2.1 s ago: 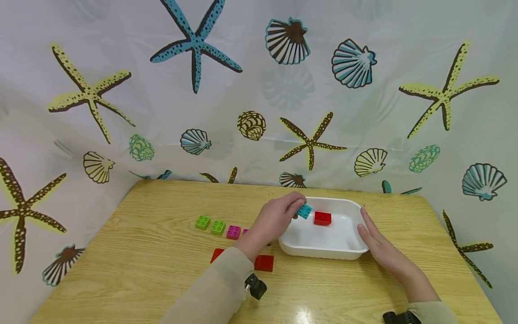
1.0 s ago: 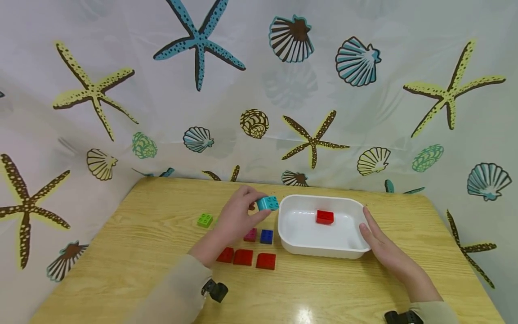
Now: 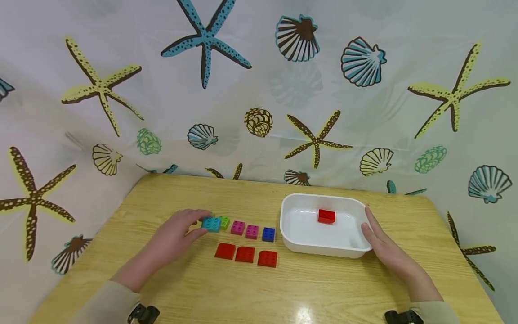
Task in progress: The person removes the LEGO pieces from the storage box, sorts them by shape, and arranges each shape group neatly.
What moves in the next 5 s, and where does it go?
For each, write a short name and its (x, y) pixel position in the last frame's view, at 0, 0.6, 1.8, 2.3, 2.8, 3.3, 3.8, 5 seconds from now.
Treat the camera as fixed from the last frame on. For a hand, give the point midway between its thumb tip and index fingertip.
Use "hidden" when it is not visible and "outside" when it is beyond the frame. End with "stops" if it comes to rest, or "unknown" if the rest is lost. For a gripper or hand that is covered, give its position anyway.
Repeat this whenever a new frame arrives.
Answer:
turquoise LEGO brick: (211, 224) (204, 240) (206, 246) stops
left hand: (202, 216) (195, 229) (198, 229) (220, 215) (235, 208) (257, 203) (281, 204) (317, 210)

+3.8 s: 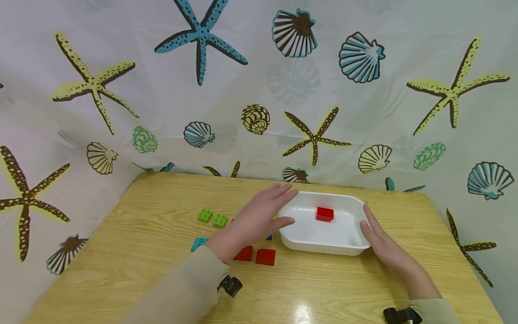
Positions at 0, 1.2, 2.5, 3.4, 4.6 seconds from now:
left hand: (278, 202) (315, 208) (312, 210) (308, 211) (301, 203)

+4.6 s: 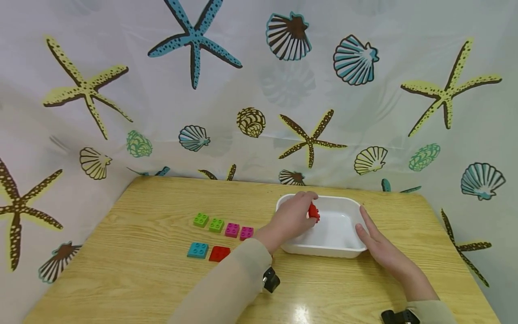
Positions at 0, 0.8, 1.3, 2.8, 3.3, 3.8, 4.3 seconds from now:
red LEGO brick: (313, 212) (304, 208) (284, 205) (193, 226) (177, 239) stops
left hand: (297, 205) (287, 203) (267, 201) (185, 221) (171, 231) stops

